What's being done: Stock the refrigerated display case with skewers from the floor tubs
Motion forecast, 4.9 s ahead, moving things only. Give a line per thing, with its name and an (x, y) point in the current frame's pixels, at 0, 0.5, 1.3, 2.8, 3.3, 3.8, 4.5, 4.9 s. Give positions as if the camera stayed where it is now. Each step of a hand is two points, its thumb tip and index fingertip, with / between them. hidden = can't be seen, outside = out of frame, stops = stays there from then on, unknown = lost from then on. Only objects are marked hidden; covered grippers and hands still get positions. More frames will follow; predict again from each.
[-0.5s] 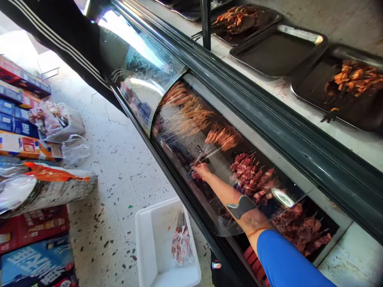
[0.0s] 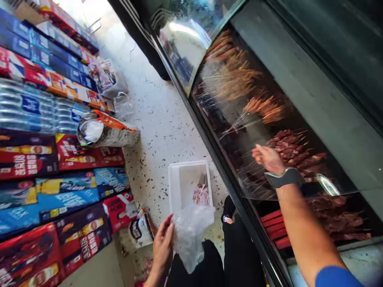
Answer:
clear plastic bag: (191, 231) (161, 236) outside hidden hidden hidden hidden hidden
bunch of pink marbled meat skewers: (201, 192) (201, 192) (201, 192) (201, 192) (201, 192) (200, 192) (187, 200) (187, 199)
thin translucent plastic bag: (201, 196) (201, 196) (201, 196) (201, 196) (201, 196) (203, 196) (193, 199) (193, 197)
left hand: (174, 222)/(172, 216) (132, 238)/(137, 234) outside unknown
right hand: (254, 144)/(253, 150) (164, 250)/(184, 227) outside (155, 222)/(154, 223) (193, 191)/(200, 189) (191, 180)/(193, 179) (170, 209)/(169, 202) (183, 208)/(185, 205)

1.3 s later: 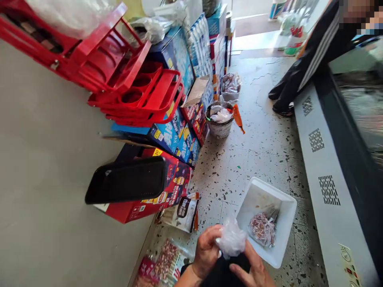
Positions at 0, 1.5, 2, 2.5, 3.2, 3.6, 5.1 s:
bunch of pink marbled meat skewers: (263, 226) (263, 226) (263, 226) (261, 223) (252, 221) (252, 220) outside
thin translucent plastic bag: (262, 230) (262, 230) (262, 230) (262, 229) (255, 224) (255, 222) outside
right hand: (233, 260)/(236, 236) (241, 223)/(240, 224) (264, 218)/(270, 221) (259, 204)/(261, 205) (248, 220)/(248, 212) (252, 228)/(252, 226) outside

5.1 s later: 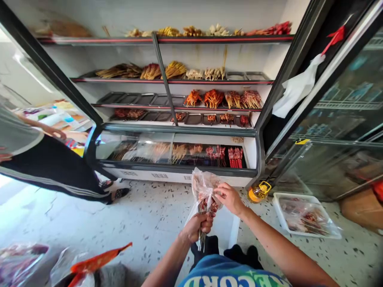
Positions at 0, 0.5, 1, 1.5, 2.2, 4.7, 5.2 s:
bunch of pink marbled meat skewers: (205, 203) (219, 210) (225, 210) (212, 202) (201, 210) hidden hidden
thin translucent plastic bag: (205, 187) (223, 192) (229, 192) (214, 185) (203, 192) (220, 199) (226, 197)
left hand: (212, 213)/(214, 215) (223, 224)/(222, 223) (227, 226)/(225, 227) (219, 217)/(217, 219) (209, 221)/(208, 224) unknown
right hand: (217, 194)/(214, 192) (222, 204)/(223, 203) unknown

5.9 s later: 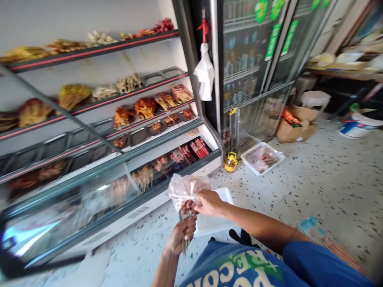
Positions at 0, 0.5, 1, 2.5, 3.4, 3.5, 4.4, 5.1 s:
bunch of pink marbled meat skewers: (188, 206) (183, 203) (198, 205) (176, 214) (181, 202) (181, 202) (189, 188) (181, 175)
thin translucent plastic bag: (186, 189) (179, 191) (194, 185) hidden hidden hidden hidden hidden
left hand: (193, 217)/(194, 218) (184, 217)/(187, 218) (191, 226)/(197, 228) (165, 243)/(171, 246) (180, 219)/(185, 222) (181, 218)/(185, 221) (194, 205)/(195, 211) (187, 198)/(189, 206)
right hand: (196, 204)/(196, 200) (214, 182)/(213, 186) (210, 161)/(210, 160) unknown

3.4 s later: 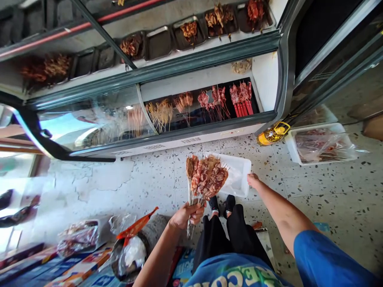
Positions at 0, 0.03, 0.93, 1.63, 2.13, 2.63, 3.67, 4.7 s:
bunch of pink marbled meat skewers: (205, 179) (205, 179) (230, 181) (239, 177) (50, 162) outside (44, 92) (44, 81)
left hand: (201, 205)/(205, 207) (202, 205)/(206, 206) (233, 219)/(229, 220) (246, 253)/(235, 243) (31, 245)/(79, 232) outside/(29, 190) (36, 109)/(54, 122) (38, 95)/(55, 105)

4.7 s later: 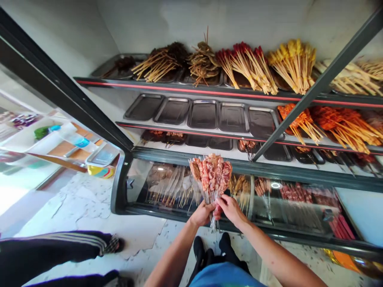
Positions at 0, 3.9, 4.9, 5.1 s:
bunch of pink marbled meat skewers: (211, 178) (223, 149) stops
left hand: (218, 203)/(217, 209) (230, 158)/(231, 158) stops
right hand: (215, 198)/(217, 206) (235, 157)/(236, 156) (229, 157)/(231, 160) (228, 158)/(230, 159)

